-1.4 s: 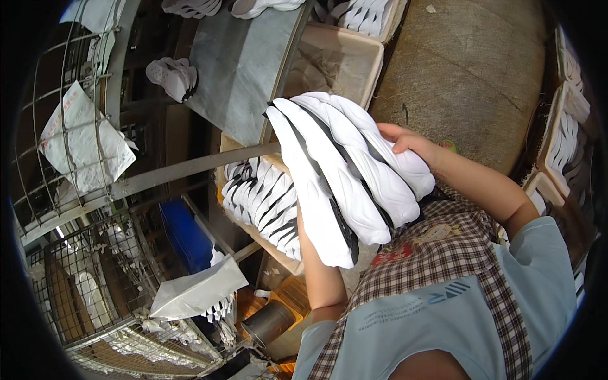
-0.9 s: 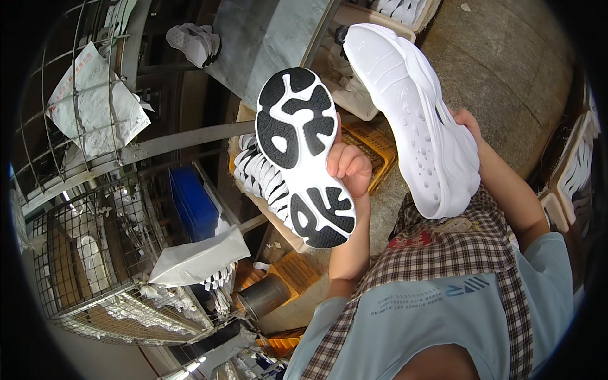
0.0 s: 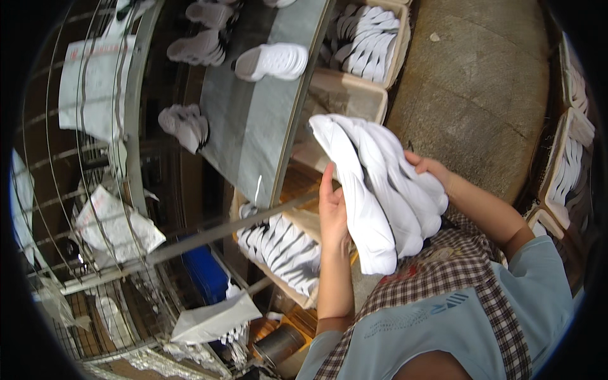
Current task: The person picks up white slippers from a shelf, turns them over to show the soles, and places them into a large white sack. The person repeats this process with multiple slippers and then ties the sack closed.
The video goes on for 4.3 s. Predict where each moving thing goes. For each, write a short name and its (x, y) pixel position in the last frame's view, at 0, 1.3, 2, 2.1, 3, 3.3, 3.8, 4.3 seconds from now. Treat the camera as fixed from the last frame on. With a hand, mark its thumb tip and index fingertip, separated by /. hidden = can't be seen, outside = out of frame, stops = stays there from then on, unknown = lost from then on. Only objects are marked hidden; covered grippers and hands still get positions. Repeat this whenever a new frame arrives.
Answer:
stack of white and black soles: (378, 190) (358, 221) (253, 252) (239, 235) (250, 221) (248, 215) (250, 210) (250, 210)
left hand: (350, 184)/(331, 163) (379, 300)/(354, 289) (262, 282)/(247, 274) (251, 265)/(236, 258) (260, 232)/(253, 230) (276, 219)/(258, 215) (269, 227)/(251, 224) (325, 215)/(304, 200)
right hand: (415, 173)/(385, 156) (378, 202)/(365, 181) (255, 230)/(248, 218) (239, 216)/(233, 200) (236, 211)/(239, 199) (238, 208)/(239, 196) (268, 257)/(267, 253) (449, 193)/(452, 182)

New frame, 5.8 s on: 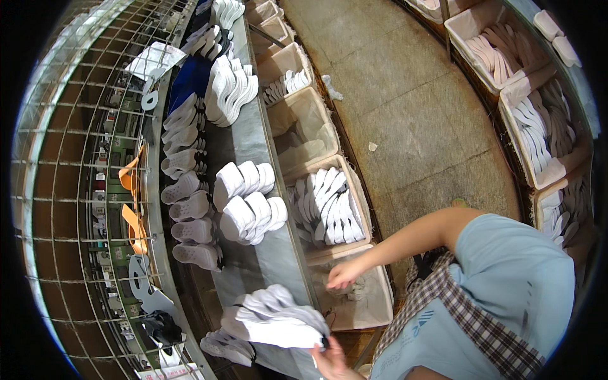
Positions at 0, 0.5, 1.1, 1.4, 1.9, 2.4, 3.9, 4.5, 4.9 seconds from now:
stack of white and black soles: (275, 318) (344, 281) (423, 204) (430, 211) (423, 219) (417, 215) (393, 209) (410, 220) (404, 240)
left hand: (312, 351)/(312, 342) (370, 319)/(345, 304) (395, 192)/(416, 185) (399, 194)/(421, 184) (418, 211)/(423, 195) (386, 212)/(404, 203) (364, 236)/(367, 214) (372, 251)/(376, 230) (362, 240)/(369, 217)
right hand: (325, 286)/(332, 287) (355, 264)/(345, 267) (432, 174)/(424, 208) (438, 176)/(430, 207) (435, 185)/(429, 212) (432, 192)/(423, 205) (430, 208)/(400, 148) (448, 177)/(427, 174) (446, 215)/(411, 189)

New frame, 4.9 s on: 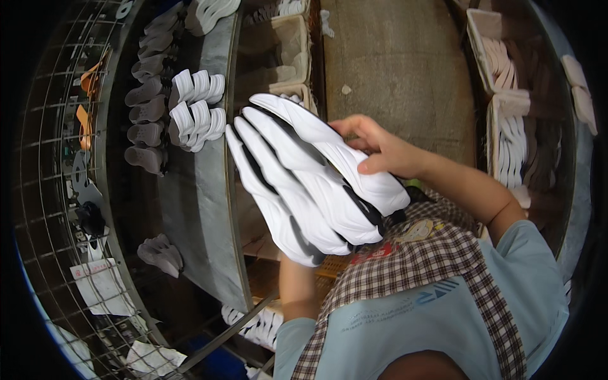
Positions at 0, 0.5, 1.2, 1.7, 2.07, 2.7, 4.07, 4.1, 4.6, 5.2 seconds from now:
stack of white and black soles: (313, 179) (330, 167) (331, 178) (304, 190) (259, 242) (187, 240) (192, 235) stops
stack of white and black soles: (161, 255) (161, 255) (161, 255) (161, 255) (161, 255) (161, 255) (226, 288) (234, 291) (291, 269) (288, 232)
left hand: (280, 167)/(295, 147) (279, 190)/(298, 163) (252, 171)/(274, 150) (254, 237)/(254, 224) (239, 242)/(247, 227) (181, 223)/(180, 223) (259, 310)/(257, 301) (274, 315)/(269, 307) (303, 291)/(293, 280) (287, 233)/(288, 219)
right hand: (361, 168)/(338, 130) (368, 160)/(339, 132) (373, 162)/(337, 148) (364, 166)/(325, 169) (321, 200)/(292, 195) (214, 212)/(213, 210) (267, 265)/(273, 262) (260, 269)/(269, 268) (305, 256)/(299, 246) (309, 221)/(313, 192)

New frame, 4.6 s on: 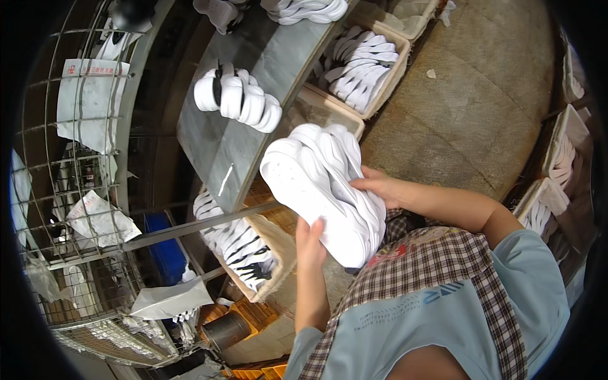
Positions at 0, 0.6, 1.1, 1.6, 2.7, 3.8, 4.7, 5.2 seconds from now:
stack of white and black soles: (325, 190) (363, 148) (394, 177) (394, 171) (400, 104) (393, 151) (445, 137) (455, 147)
left hand: (319, 220)/(311, 203) (341, 150)/(347, 139) (406, 173)/(414, 154) (382, 140)/(403, 144) unknown
right hand: (348, 184)/(339, 171) (399, 149)/(401, 127) (418, 138)/(402, 166) (421, 143)/(404, 167) (432, 162)/(433, 111) (427, 169)/(412, 117) (456, 163)/(419, 125) (466, 153)/(430, 128)

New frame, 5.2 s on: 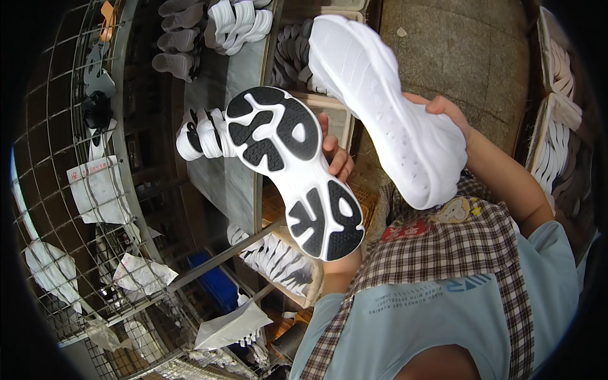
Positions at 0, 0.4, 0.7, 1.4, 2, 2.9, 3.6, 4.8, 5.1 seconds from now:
stack of white and black soles: (389, 114) (380, 127) (378, 123) (317, 194) (239, 210) (220, 176) (219, 176) hidden hidden
left hand: (281, 161)/(325, 113) (290, 150)/(313, 140) (286, 155)/(299, 122) (261, 172)/(278, 149) (227, 220)/(233, 208) (207, 178)/(207, 172) (202, 129)/(202, 129) (307, 94)/(312, 95) (346, 122)/(350, 127)
right hand: (427, 108)/(384, 97) (419, 117)/(377, 109) (430, 108)/(385, 101) (376, 159)/(343, 151) (257, 178)/(252, 192) (261, 180)/(264, 177) (380, 74)/(379, 77) (404, 63)/(405, 65) (404, 52)/(404, 55)

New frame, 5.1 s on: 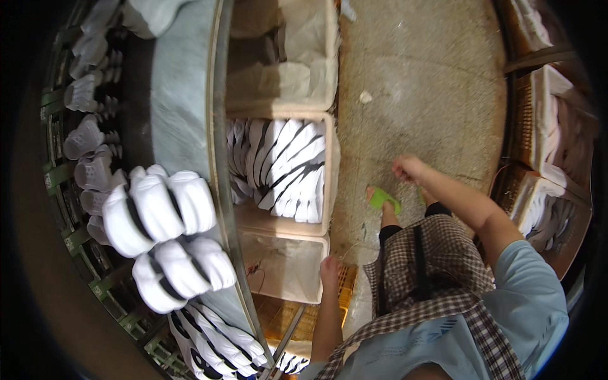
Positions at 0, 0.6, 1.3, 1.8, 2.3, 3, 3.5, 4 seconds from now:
large white sack of soles: (280, 173) (271, 162) (261, 173) (273, 175) (266, 181) (269, 186) (267, 169) (286, 176)
left hand: (334, 257)/(338, 260) (318, 231)/(329, 227) (306, 247)/(307, 255) (247, 244)/(254, 245) (237, 240)/(233, 241) (220, 227)/(214, 231) (278, 253)/(282, 261) (271, 239)/(279, 242)
right hand: (395, 163)/(395, 169) (334, 108)/(333, 114) (288, 188)/(292, 178) (310, 130)/(305, 123) (273, 138)/(268, 131) (247, 151)/(251, 152) (241, 117)/(236, 117) (338, 146)/(352, 138)

